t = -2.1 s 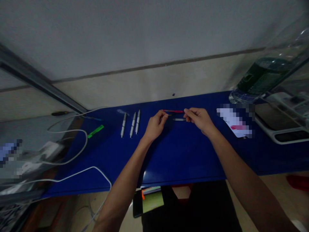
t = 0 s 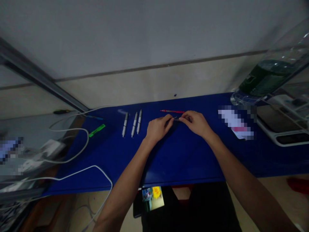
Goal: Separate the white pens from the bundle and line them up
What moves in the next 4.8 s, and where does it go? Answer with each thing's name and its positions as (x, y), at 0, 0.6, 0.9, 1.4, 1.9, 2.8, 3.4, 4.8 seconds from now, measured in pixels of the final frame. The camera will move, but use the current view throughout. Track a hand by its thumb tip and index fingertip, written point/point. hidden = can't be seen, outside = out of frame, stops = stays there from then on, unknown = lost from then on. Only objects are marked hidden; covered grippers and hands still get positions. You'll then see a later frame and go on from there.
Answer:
white pen: (172, 119) (173, 118) (173, 117) (174, 120) (176, 123) (177, 123) (176, 122) (163, 116)
left hand: (173, 120)/(172, 121) (172, 120)/(173, 117) (172, 121)/(173, 117) (175, 122)/(173, 123) (178, 126)/(177, 123) (179, 126)/(177, 124) (177, 124)/(175, 126) (156, 109)/(158, 111)
right hand: (179, 119)/(181, 120) (182, 117)/(181, 117) (184, 115)/(181, 114) (179, 118)/(177, 118) (177, 119)/(181, 127) (179, 118)/(183, 126) (178, 119)/(181, 126) (170, 122)/(166, 122)

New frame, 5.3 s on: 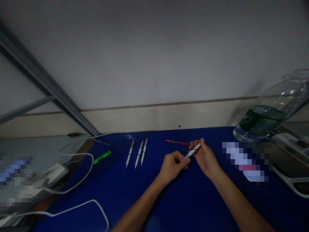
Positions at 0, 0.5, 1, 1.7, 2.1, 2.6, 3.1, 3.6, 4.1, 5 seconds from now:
white pen: (192, 151) (196, 153) (197, 154) (196, 153) (196, 153) (197, 154) (199, 153) (200, 156) (194, 153) (176, 149)
left hand: (190, 159)/(184, 163) (186, 159)/(181, 168) (173, 149)/(170, 157) (177, 154)/(173, 158) (178, 154)/(173, 158) (178, 154)/(173, 158) (178, 154)/(173, 158) (178, 152)/(177, 163) (192, 162)/(190, 168) (178, 149)/(179, 147)
right hand: (200, 138)/(196, 145) (206, 139)/(204, 149) (207, 139)/(208, 147) (206, 139)/(205, 146) (205, 139)/(205, 146) (206, 139)/(207, 147) (208, 139)/(208, 145) (204, 137)/(204, 144) (204, 136)/(192, 137) (179, 154)/(175, 158)

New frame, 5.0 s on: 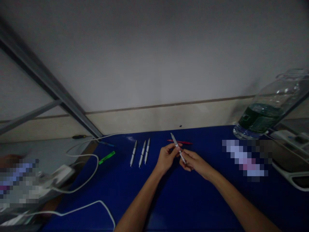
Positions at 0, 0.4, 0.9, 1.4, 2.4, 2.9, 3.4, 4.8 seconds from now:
white pen: (178, 148) (156, 142) (157, 147) (153, 147) (149, 151) stops
red pen: (180, 142) (180, 142) (180, 142) (185, 142) (182, 152) (182, 154) (183, 151) (185, 156)
left hand: (180, 148)/(181, 146) (158, 144)/(158, 143) (159, 148)/(157, 147) (153, 147)/(153, 142) (178, 154)/(179, 151) (181, 155)/(179, 158) (180, 153)/(181, 154) (186, 158)/(182, 156)
right hand: (181, 153)/(178, 157) (189, 147)/(186, 148) (190, 148)/(186, 141) (190, 147)/(186, 145) (185, 154)/(180, 149) (184, 155)/(184, 158) (186, 150)/(186, 152) (186, 152)/(188, 158)

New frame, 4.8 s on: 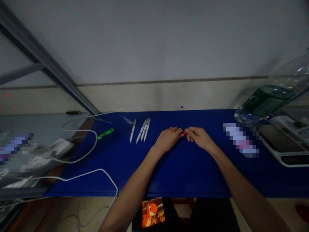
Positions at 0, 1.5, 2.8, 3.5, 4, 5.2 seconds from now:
red pen: (183, 134) (184, 130) (182, 131) (175, 126) stops
left hand: (184, 136)/(180, 135) (184, 132)/(175, 135) (183, 134)/(179, 135) (173, 122)/(173, 130) (173, 122)/(172, 130) (174, 126)/(173, 129)
right hand: (185, 130)/(185, 136) (190, 126)/(189, 128) (184, 128)/(185, 135) (188, 127)/(187, 131) (189, 125)/(188, 128) (192, 122)/(191, 130)

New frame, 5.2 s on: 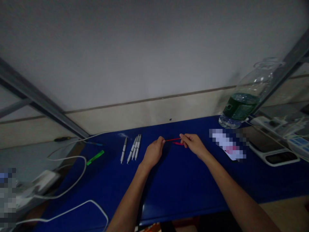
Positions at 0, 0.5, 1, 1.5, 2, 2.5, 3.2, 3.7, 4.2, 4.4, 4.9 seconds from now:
red pen: (167, 140) (167, 141) (169, 143) (169, 144) (171, 146) (167, 144) (169, 142) (170, 145) stops
red pen grip section: (178, 144) (178, 144) (178, 144) (178, 144) (178, 143) (178, 143) (180, 137) (179, 139) hidden hidden hidden
left hand: (164, 141)/(164, 144) (166, 142)/(167, 143) (167, 144)/(165, 147) (170, 147)/(165, 147) (174, 150)/(170, 149) (169, 145)/(165, 148) (169, 146)/(165, 149) (172, 148)/(168, 150) (173, 147)/(172, 149) (173, 147)/(172, 148) (171, 144)/(170, 151)
right hand: (180, 135)/(181, 143) (177, 140)/(178, 146) (178, 139)/(177, 142) (179, 140)/(179, 142) (174, 147)/(177, 155) (179, 144)/(179, 143) (178, 138)/(177, 137) (175, 143)/(174, 141) (173, 144)/(175, 148) (174, 143)/(175, 146) (175, 146)/(175, 147)

